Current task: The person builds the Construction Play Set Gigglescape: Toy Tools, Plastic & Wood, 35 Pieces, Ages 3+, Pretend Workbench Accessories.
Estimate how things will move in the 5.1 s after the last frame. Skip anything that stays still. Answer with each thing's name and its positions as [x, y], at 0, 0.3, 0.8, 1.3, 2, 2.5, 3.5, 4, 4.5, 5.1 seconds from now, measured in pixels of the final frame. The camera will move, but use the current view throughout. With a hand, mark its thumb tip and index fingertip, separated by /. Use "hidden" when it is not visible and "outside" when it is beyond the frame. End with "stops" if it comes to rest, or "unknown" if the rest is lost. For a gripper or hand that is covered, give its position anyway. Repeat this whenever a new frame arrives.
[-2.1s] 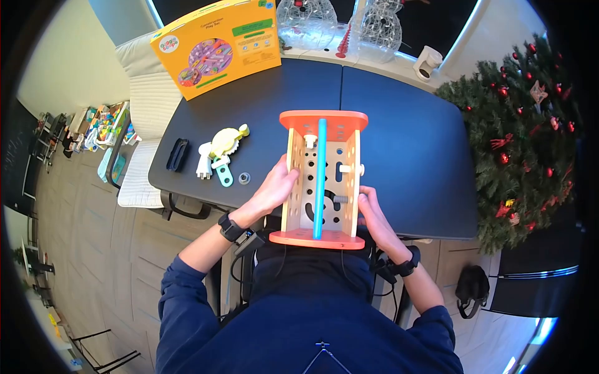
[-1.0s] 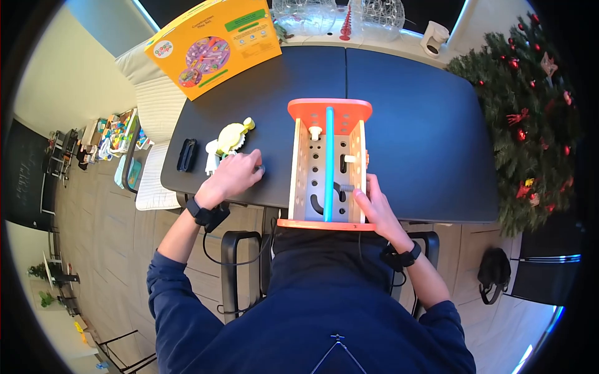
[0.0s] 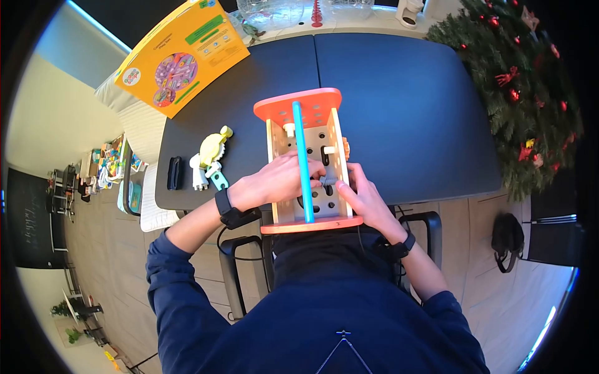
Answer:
left hand: [318, 186]/[320, 176] [322, 186]/[317, 179] [323, 186]/[313, 181] [322, 186]/[315, 176] [323, 179]/[319, 174] [323, 181]/[320, 172] [327, 179]/[323, 170] [331, 182]/[321, 174] [334, 181]/[327, 174] [337, 185]/[324, 179]

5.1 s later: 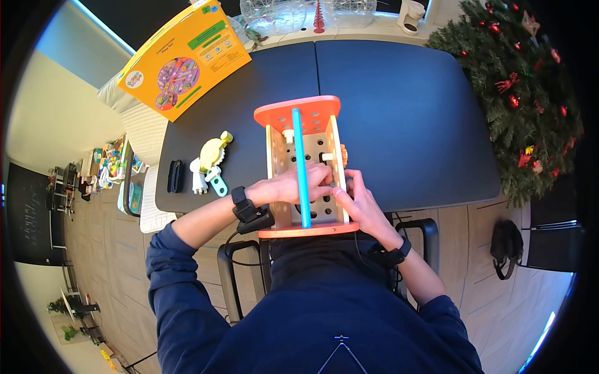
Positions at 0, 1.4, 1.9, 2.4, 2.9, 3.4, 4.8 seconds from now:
wooden toy toolbox with orange ends: [304, 169] [305, 141] [302, 139] stops
white toy bolt: [212, 173] [212, 173] [212, 173] [212, 173] [231, 159] [271, 131] [342, 124]
left hand: [334, 192]/[322, 185] [298, 139]/[301, 128] [287, 158]/[305, 154] [255, 196]/[259, 198] [219, 175]/[213, 166] [272, 141]/[271, 122] [348, 142]/[346, 106]
right hand: [335, 189]/[343, 176] [356, 186]/[358, 145] [350, 173]/[329, 153] [339, 179]/[324, 160] [340, 179]/[329, 150] [385, 128]/[376, 112] [336, 130]/[343, 116]

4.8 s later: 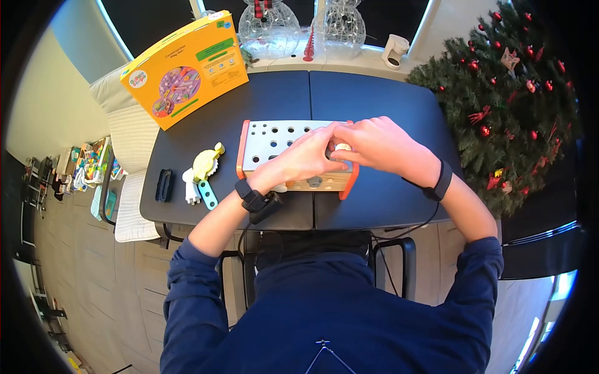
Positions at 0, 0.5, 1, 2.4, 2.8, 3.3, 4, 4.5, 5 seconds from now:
left hand: [346, 164]/[345, 134] [339, 164]/[348, 116] [341, 163]/[343, 109] [344, 161]/[343, 109] [344, 165]/[344, 111] [340, 167]/[349, 113] [340, 161]/[346, 107] [350, 167]/[342, 105] [350, 167]/[338, 101]
right hand: [339, 153]/[345, 141] [350, 154]/[344, 148] [344, 155]/[350, 145] [353, 152]/[352, 142] [351, 158]/[346, 151] [350, 163]/[345, 157] [352, 160]/[347, 156] [345, 155]/[348, 147] [344, 157]/[343, 153]

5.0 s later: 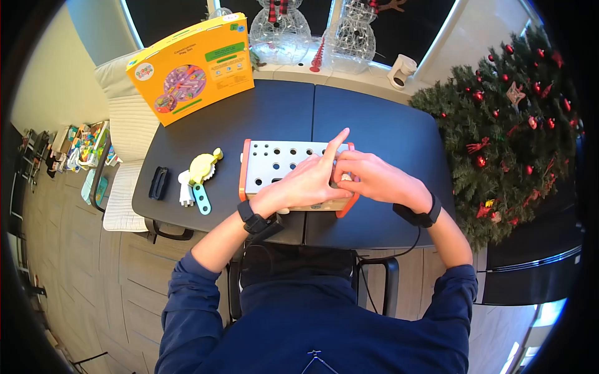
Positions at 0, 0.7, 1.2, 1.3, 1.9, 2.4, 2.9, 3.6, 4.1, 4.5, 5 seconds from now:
left hand: [346, 193]/[343, 127] [331, 188]/[350, 132] [338, 190]/[351, 133] [327, 185]/[346, 131] [333, 191]/[348, 137] [325, 187]/[348, 133] [341, 194]/[353, 136] [327, 184]/[348, 135] [325, 185]/[348, 134] [325, 183]/[347, 134] [303, 168]/[322, 148]
right hand: [343, 184]/[341, 179] [346, 189]/[342, 184] [349, 174]/[351, 167] [345, 171]/[341, 164] [340, 181]/[343, 173] [347, 189]/[338, 185] [341, 178]/[345, 173] [337, 182]/[341, 176] [344, 183]/[351, 182] [343, 179]/[347, 176] [329, 172]/[349, 189]

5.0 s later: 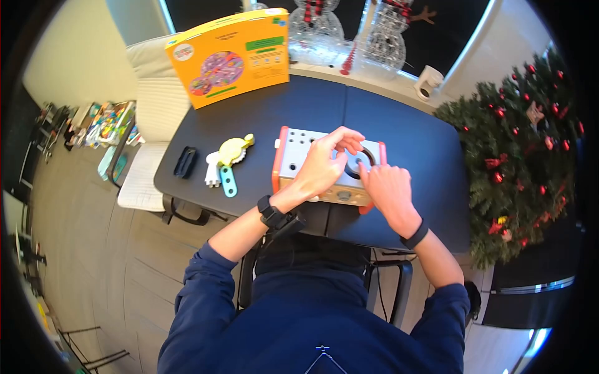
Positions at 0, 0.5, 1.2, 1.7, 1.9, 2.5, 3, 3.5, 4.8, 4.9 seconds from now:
teal three-hole strip: [228, 181] [227, 177] [270, 203] [274, 207] [278, 211] [291, 169] stops
yellow dinosaur-shaped toy tool: [229, 153] [229, 153] [229, 153] [229, 153] [229, 153] [229, 153] [229, 153] [229, 153] [259, 88] [273, 84]
left hand: [339, 157]/[358, 140] [242, 201]/[239, 190] [254, 200]/[263, 183] [261, 210]/[265, 196] [266, 215]/[264, 202] [276, 175]/[279, 157] [277, 167]/[286, 151] [272, 166]/[285, 149] [269, 108]/[256, 103] [280, 107]/[268, 96]

